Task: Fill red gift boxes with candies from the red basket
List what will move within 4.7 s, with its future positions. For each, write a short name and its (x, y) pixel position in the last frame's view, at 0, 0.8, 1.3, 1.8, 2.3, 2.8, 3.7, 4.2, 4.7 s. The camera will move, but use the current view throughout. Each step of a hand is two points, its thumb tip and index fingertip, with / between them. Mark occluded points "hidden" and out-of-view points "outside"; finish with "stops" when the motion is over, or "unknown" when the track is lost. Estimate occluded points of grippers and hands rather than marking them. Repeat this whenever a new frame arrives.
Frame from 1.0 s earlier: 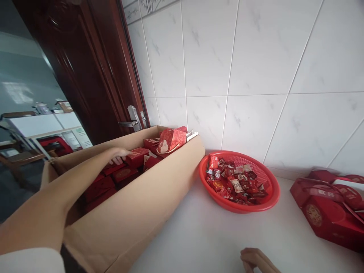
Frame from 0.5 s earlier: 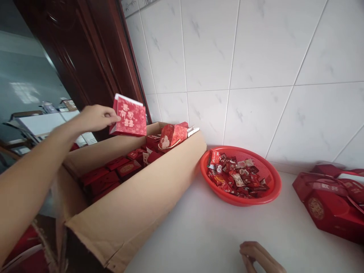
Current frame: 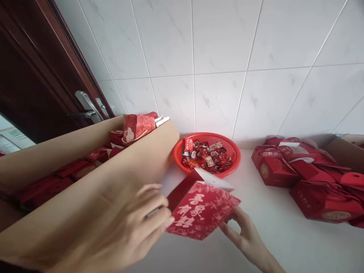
red floral gift box with Chinese characters: (200, 206) (205, 196) (200, 198) stops
right hand: (220, 220)/(216, 212) (218, 211)/(216, 192) (218, 214)/(219, 191) (219, 214)/(218, 192) (221, 215)/(217, 192) stops

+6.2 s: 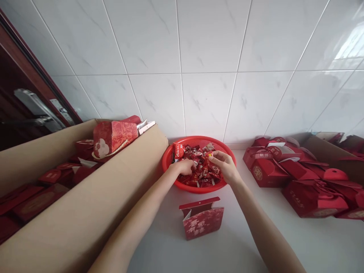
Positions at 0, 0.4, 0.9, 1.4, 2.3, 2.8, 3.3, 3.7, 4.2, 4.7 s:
handful of red wrapped candies: (210, 156) (210, 156) (211, 156) (211, 154) (218, 159) (213, 157) (221, 156) (221, 156) (213, 154) (213, 157)
left hand: (189, 175)/(196, 173) (186, 173)/(197, 173) (200, 165)/(197, 168) (207, 153)/(207, 151) (195, 166)/(189, 163) (210, 155)/(206, 154) (185, 163)/(186, 159) (185, 171)/(182, 165) (205, 148)/(201, 146) (205, 149)/(202, 144)
right hand: (208, 156)/(210, 158) (209, 156)/(212, 157) (209, 155)/(211, 157) (212, 155)/(215, 157) (216, 151)/(218, 152) (215, 150)/(216, 153) (221, 148)/(225, 150) (219, 150)/(221, 148) (215, 152)/(214, 150) (218, 150)/(217, 149)

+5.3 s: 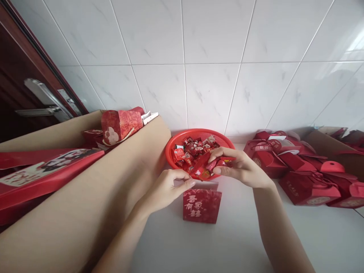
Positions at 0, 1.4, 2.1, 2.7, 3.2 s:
red floral gift box with Chinese characters: (202, 204) (204, 202) (205, 200) (209, 198) (213, 201)
handful of red wrapped candies: (209, 166) (203, 198) (205, 202) hidden hidden
left hand: (196, 181)/(195, 188) (202, 202)/(207, 175) (203, 205)/(206, 180) (197, 186)/(207, 171) (203, 184)/(210, 184)
right hand: (214, 170)/(211, 165) (201, 188)/(203, 200) (211, 179)/(206, 179) (221, 189)/(215, 160) (228, 190)/(218, 182)

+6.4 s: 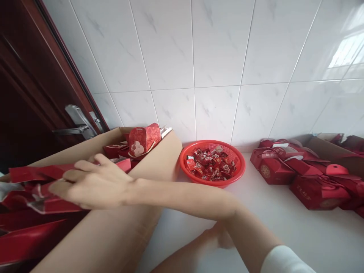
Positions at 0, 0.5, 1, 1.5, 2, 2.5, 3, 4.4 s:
red gift box with cartoon wedding couple: (71, 190) (152, 143) (138, 137) (220, 170) (226, 213) (211, 208) (212, 209) (211, 197)
red gift box with plain back: (54, 182) (109, 138) (89, 175) stops
right hand: (64, 194)/(47, 189) (136, 115)/(139, 122) (135, 113)/(146, 121) (240, 154)/(240, 159) (217, 196)/(213, 188) (214, 208)/(205, 207) (226, 189)/(222, 190) (229, 165)/(229, 173)

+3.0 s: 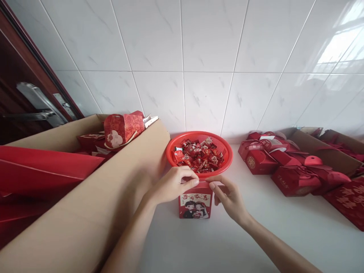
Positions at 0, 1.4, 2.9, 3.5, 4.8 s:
red gift box with cartoon wedding couple: (196, 201) (195, 190) stops
left hand: (200, 181)/(200, 184) (190, 144)/(191, 144) (187, 165)/(191, 160) (199, 141)/(199, 147) (200, 147)/(200, 144)
right hand: (210, 182)/(207, 183) (214, 158)/(215, 166) (208, 146)/(208, 146) (204, 144)/(205, 146) (203, 148)/(204, 151)

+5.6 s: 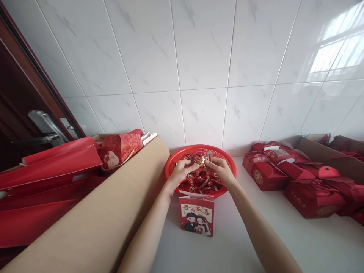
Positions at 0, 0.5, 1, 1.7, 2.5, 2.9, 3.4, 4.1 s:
handful of red and gold wrapped candies: (202, 161) (208, 158) (221, 160) stops
white and dark red wrapped candy: hidden hidden hidden hidden hidden (196, 159) (200, 156) (205, 167)
left hand: (201, 164)/(202, 163) (196, 160)/(196, 160) (189, 156)/(191, 155) (188, 156)/(190, 155) (189, 155)/(192, 160) (192, 168)/(192, 165) (194, 161)/(197, 161) (193, 171)/(188, 170)
right hand: (205, 160)/(204, 165) (209, 157)/(210, 158) (220, 153)/(222, 155) (219, 153)/(219, 155) (219, 154)/(219, 156) (224, 153)/(219, 153) (218, 158)/(218, 156) (218, 157)/(218, 157)

